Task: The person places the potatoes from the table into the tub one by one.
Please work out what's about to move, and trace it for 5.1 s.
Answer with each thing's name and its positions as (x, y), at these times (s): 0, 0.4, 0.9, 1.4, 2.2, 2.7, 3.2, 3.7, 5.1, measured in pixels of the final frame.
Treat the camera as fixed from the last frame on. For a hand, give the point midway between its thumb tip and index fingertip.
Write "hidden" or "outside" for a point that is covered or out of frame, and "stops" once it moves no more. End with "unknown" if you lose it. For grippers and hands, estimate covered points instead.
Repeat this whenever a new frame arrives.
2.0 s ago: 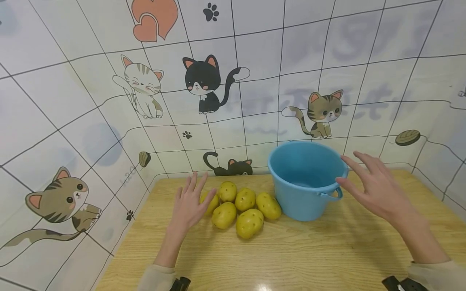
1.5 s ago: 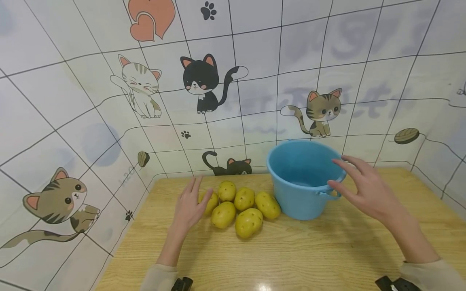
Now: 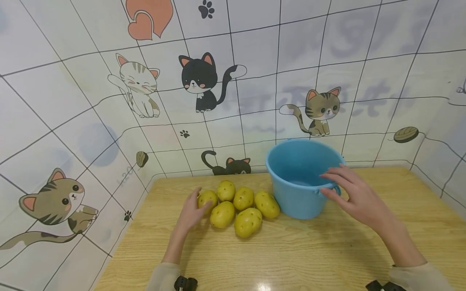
yellow potato: (208, 201) (207, 201) (206, 200) (205, 194) (216, 183) (225, 178) (237, 174) (253, 171) (284, 164)
left hand: (209, 195) (209, 199) (208, 199) (207, 192) (219, 180) (227, 176) (240, 171) (256, 170) (289, 163)

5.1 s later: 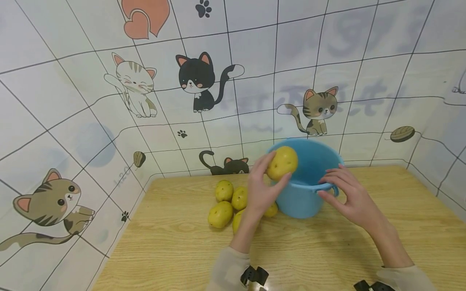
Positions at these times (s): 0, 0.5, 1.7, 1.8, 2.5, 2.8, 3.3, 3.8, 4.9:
yellow potato: (282, 163) (315, 176) hidden hidden hidden hidden hidden hidden hidden
left hand: (286, 163) (288, 167) (268, 178) (265, 180) (252, 185) (246, 189) (236, 197) (230, 204) (226, 211)

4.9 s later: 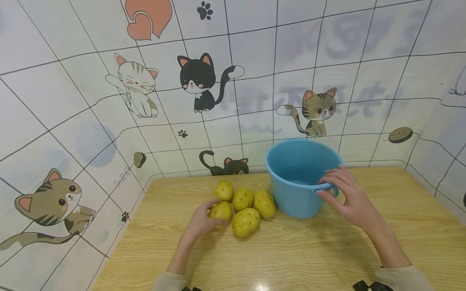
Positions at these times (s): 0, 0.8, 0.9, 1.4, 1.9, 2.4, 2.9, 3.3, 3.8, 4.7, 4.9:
yellow potato: (221, 213) (222, 201) (223, 200) (229, 188) (240, 180) (252, 174) (267, 168) (275, 164) (297, 181) stops
left hand: (227, 212) (226, 200) (227, 199) (233, 186) (243, 177) (256, 171) (269, 166) (278, 161) (287, 163) (283, 176) (279, 179)

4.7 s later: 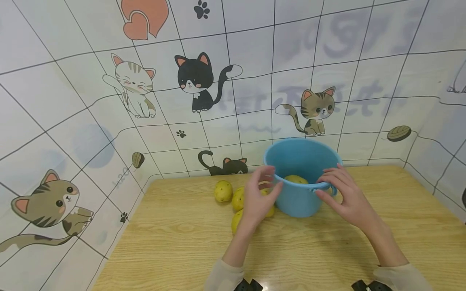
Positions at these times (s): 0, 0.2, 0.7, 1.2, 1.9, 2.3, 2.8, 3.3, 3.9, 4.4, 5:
yellow potato: (239, 222) (239, 222) (239, 222) (239, 222) (239, 222) (239, 222) (247, 226) (248, 224) (245, 225) (246, 217) (247, 197)
left hand: (281, 176) (278, 178) (273, 185) (265, 191) (257, 201) (254, 209) (251, 216) (250, 221) (247, 221) (247, 214) (249, 195)

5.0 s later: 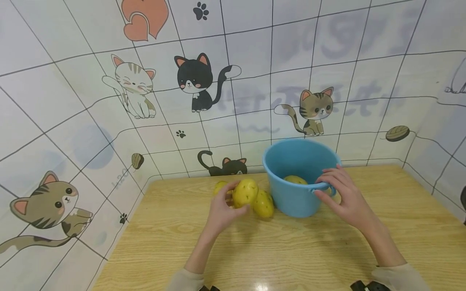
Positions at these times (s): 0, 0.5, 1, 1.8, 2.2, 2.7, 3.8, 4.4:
yellow potato: (245, 193) (248, 182) (255, 174) (271, 162) (280, 160) (312, 177) stops
left hand: (248, 194) (252, 181) (256, 173) (273, 161) (282, 159) (287, 162) (269, 173) (256, 176)

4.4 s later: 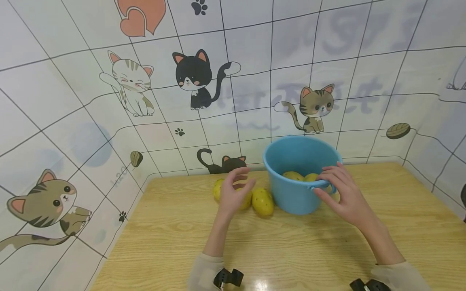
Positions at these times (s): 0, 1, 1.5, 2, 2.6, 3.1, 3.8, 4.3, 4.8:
yellow potato: (218, 190) (218, 190) (218, 190) (223, 189) (222, 188) (219, 176) (237, 162) (257, 158) (278, 158)
left hand: (255, 175) (236, 179) (229, 180) (228, 183) (227, 185) (224, 173) (242, 159) (260, 155) (282, 153)

